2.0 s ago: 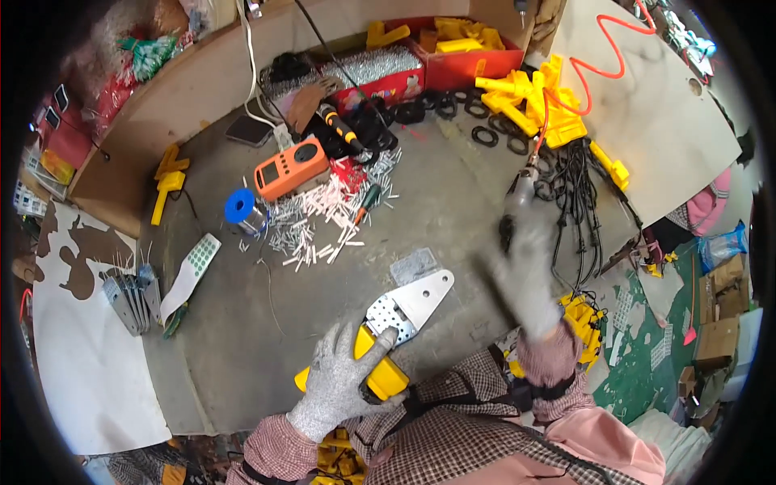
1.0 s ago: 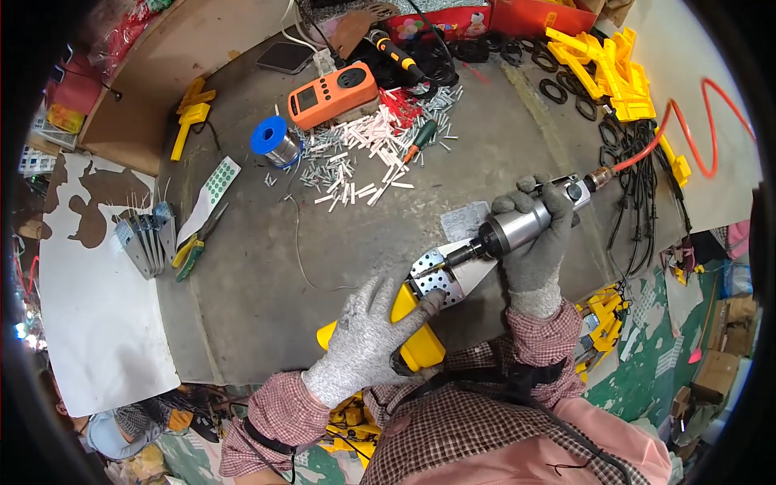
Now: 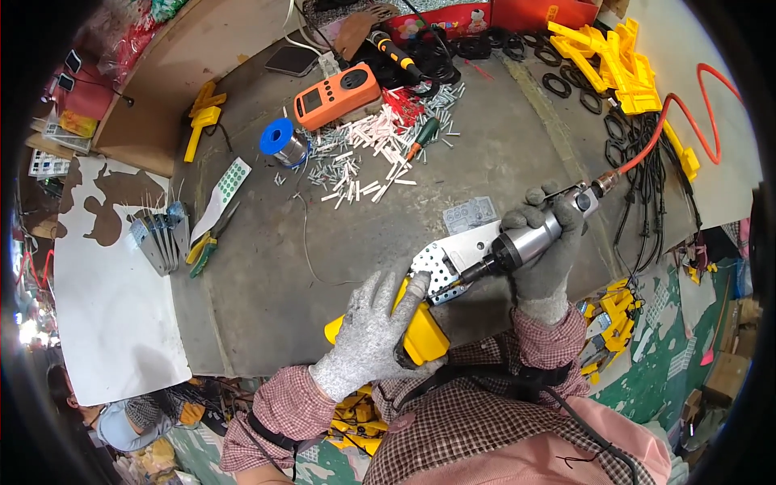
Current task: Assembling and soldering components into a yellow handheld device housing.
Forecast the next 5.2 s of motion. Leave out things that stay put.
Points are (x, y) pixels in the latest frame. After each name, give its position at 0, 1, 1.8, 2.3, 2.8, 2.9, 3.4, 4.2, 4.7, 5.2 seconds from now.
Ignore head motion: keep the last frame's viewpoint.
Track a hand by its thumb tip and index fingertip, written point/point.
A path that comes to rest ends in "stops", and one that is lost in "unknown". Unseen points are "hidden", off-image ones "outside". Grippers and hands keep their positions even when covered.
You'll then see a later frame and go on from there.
yellow housing with metal heating plate: (416, 313) (436, 308) (399, 284) stops
silver pneumatic screwdriver: (529, 240) (575, 136) stops
black power cord: hidden hidden hidden (544, 145) (495, 118) (493, 117) (512, 130) stops
white insulating sleeve: hidden hidden hidden hidden hidden hidden (380, 204) (371, 217) (370, 217) (388, 222)
left hand: (431, 361)/(422, 277) (405, 179)/(410, 147) (381, 233)/(387, 224) (367, 254)/(372, 245) (353, 274)/(359, 264) (351, 272)/(350, 251) (373, 211)/(375, 194) (365, 223)/(365, 206) (366, 222)/(366, 208) (383, 237)/(381, 213)
right hand: (562, 203)/(551, 188) (456, 325)/(426, 277) (670, 110)/(678, 119) (562, 95)/(561, 76) (515, 228)/(497, 217) (513, 224)/(495, 210) (414, 206)/(408, 192) (409, 224)/(409, 212) (412, 229)/(398, 211) (400, 230)/(385, 207)

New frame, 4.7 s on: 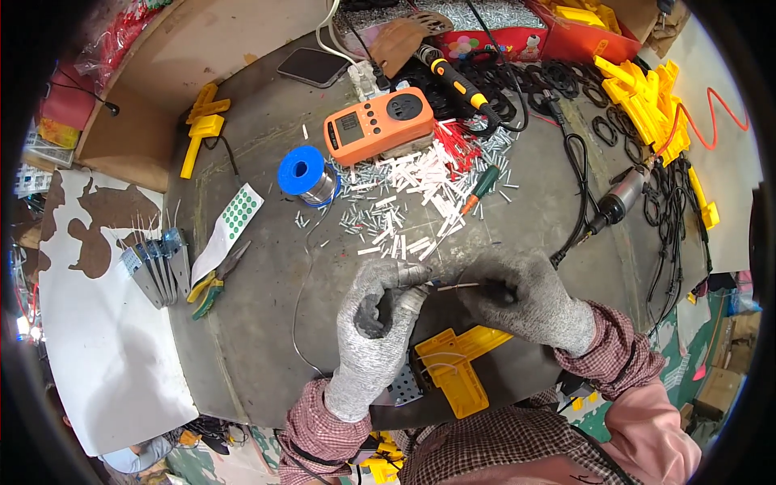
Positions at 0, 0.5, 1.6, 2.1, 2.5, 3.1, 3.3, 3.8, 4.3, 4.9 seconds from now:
black power cord: (583, 200) (586, 200) (590, 198) (589, 204) (583, 203) (586, 207) (591, 203) (590, 199) (585, 193) (567, 201)
white insulating sleeve: (424, 286) (441, 288) (449, 275) (448, 306) (440, 312) (447, 303) (450, 299) hidden hidden hidden
white insulating sleeve: hidden hidden hidden (401, 274) (407, 285) (436, 291) (448, 294) hidden hidden hidden
left hand: (419, 292)/(419, 275) (434, 305)/(433, 278) (398, 209)/(393, 198) (399, 282)/(392, 259) (407, 295)/(401, 273) (442, 308)/(446, 287) (431, 302)/(420, 307) (425, 275)/(408, 257) (506, 145)/(513, 122) (492, 227)/(514, 205)
right hand: (468, 298)/(454, 278) (461, 305)/(442, 276) (462, 268)/(459, 267) (459, 299)/(461, 288) (453, 306)/(453, 294) (466, 303)/(436, 264) (464, 308)/(437, 274) (475, 315)/(464, 285) (488, 330)/(468, 326) (469, 367)/(457, 371)

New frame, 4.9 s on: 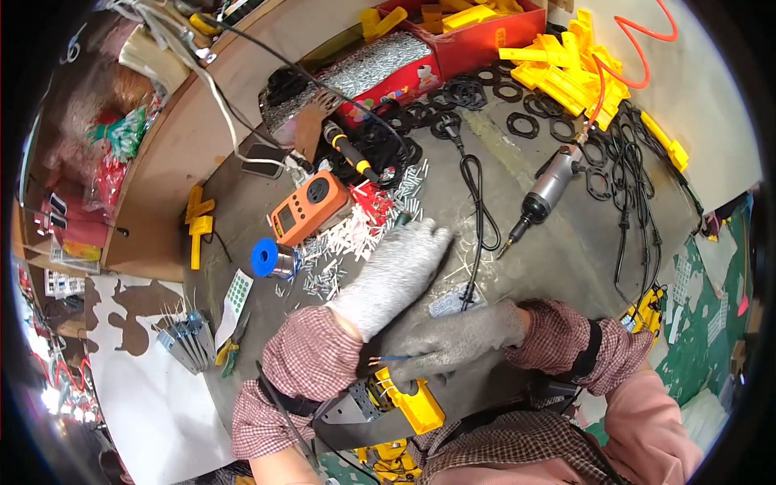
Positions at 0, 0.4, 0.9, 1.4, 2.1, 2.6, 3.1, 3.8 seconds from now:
yellow housing with metal heating plate: (405, 393) (405, 393) (405, 393) (405, 393) (405, 393) (398, 393) (415, 380) (415, 380)
black power cord: (480, 218) (482, 222) (480, 229) (480, 223) (479, 226) (482, 228) (480, 234) (462, 245)
red-sleeved indicator light wire: hidden (371, 343) (379, 347) (381, 343) (384, 338) (375, 425) (394, 356) (390, 360)
left hand: (427, 259)/(443, 234) (380, 372)/(397, 359) (377, 371)/(387, 360) (386, 347)/(402, 325) (388, 367)/(391, 353) (375, 396)/(375, 387) (395, 364)/(390, 357) (400, 363)/(391, 347)
right hand: (402, 381)/(408, 386) (397, 329)/(395, 334) (393, 315)/(396, 313) (401, 287)/(403, 287) (393, 314)/(395, 316) (422, 376)/(417, 360) (423, 342)/(404, 326) (399, 335)/(395, 332)

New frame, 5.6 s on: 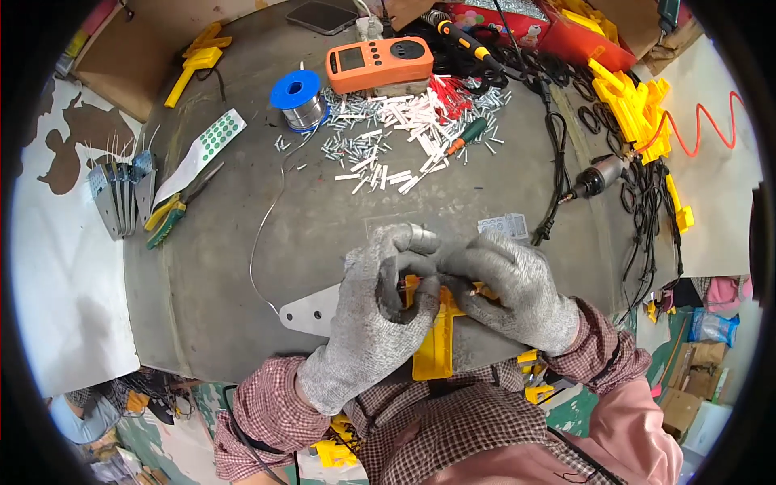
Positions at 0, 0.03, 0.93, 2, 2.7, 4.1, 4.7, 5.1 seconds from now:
black power cord: (560, 170) (561, 169) (568, 166) (576, 166) (568, 158) (565, 160) (569, 162) (578, 161)
left hand: (435, 288)/(435, 268) (436, 291)/(440, 268) (429, 284)/(441, 267) (405, 334)/(425, 318) (426, 296)/(411, 264) (418, 301)/(435, 293) (436, 296)/(445, 272) (415, 292)/(442, 263)
right hand: (456, 297)/(446, 260) (455, 298)/(445, 258) (460, 282)/(453, 263) (482, 266)/(469, 237) (477, 249)/(462, 231) (461, 299)/(436, 267) (455, 299)/(439, 267) (455, 293)/(452, 272)

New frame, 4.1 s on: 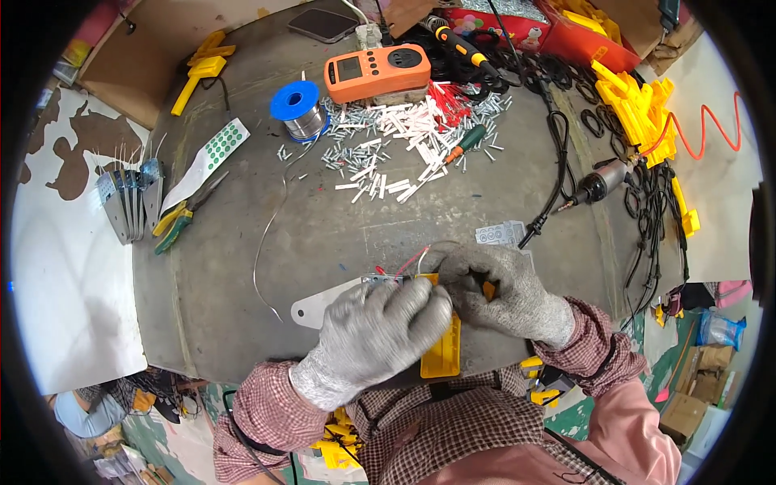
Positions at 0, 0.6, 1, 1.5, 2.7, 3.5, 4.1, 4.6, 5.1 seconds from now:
black and yellow soldering iron: (461, 46) (461, 46) (461, 46) (461, 46) outside (484, 128) stops
strand of solder wire: (257, 257) (257, 257) (257, 257) (257, 257) hidden (323, 177) stops
left hand: (414, 308)/(430, 301) (432, 303)/(441, 281) (413, 299)/(438, 271) (418, 285)/(437, 265) (339, 267)/(357, 244) (394, 229)/(419, 197) (409, 228)/(429, 195) (409, 228)/(431, 192) (406, 222)/(429, 183)
right hand: (458, 307)/(434, 275) (451, 307)/(435, 275) (450, 301)/(447, 280) (444, 282)/(442, 271) (471, 21)/(478, 7) (486, 102)/(470, 123) stops

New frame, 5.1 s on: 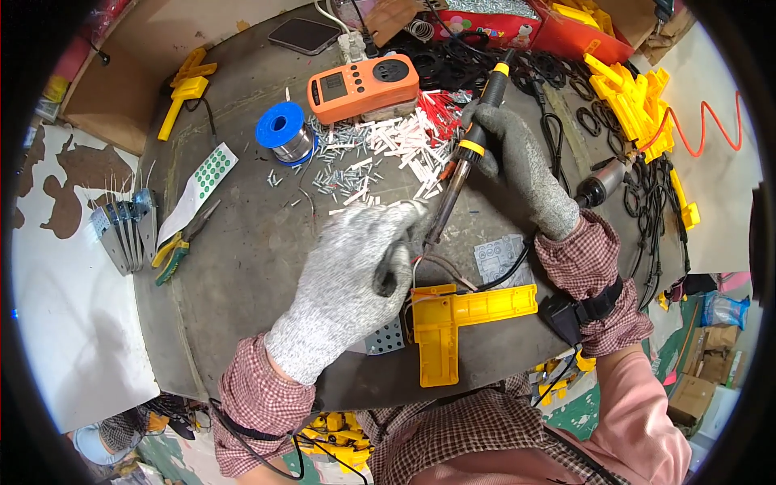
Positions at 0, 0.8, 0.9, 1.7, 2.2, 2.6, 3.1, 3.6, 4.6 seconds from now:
black power cord: (558, 160) (558, 160) (558, 160) (558, 160) (526, 228) (574, 182) (559, 178) (557, 180) (566, 180)
black and yellow soldering iron: (477, 136) (474, 155) (473, 156) (522, 93) (443, 55) stops
strand of solder wire: (313, 213) (401, 247) (401, 247) (303, 321) (306, 319) stops
white insulating sleeve: hidden hidden hidden hidden hidden hidden (451, 289) (441, 299) (433, 311)
white insulating sleeve: hidden hidden hidden hidden hidden hidden (452, 280) (443, 278) (413, 266)
left hand: (400, 248)/(420, 209) (415, 293)/(436, 249) (416, 294)/(437, 250) (418, 323)/(428, 305) (465, 290)/(468, 254) (476, 302)/(477, 295) (421, 311)/(430, 293) (416, 309)/(428, 273) (428, 316)/(437, 305)
right hand: (476, 110)/(464, 130) (474, 124)/(460, 153) (473, 126)/(459, 156) (513, 100)/(515, 78) (466, 142)/(456, 113) (495, 314)/(478, 274) (477, 290)/(470, 290) (466, 283)/(464, 282) (446, 261)/(437, 253)

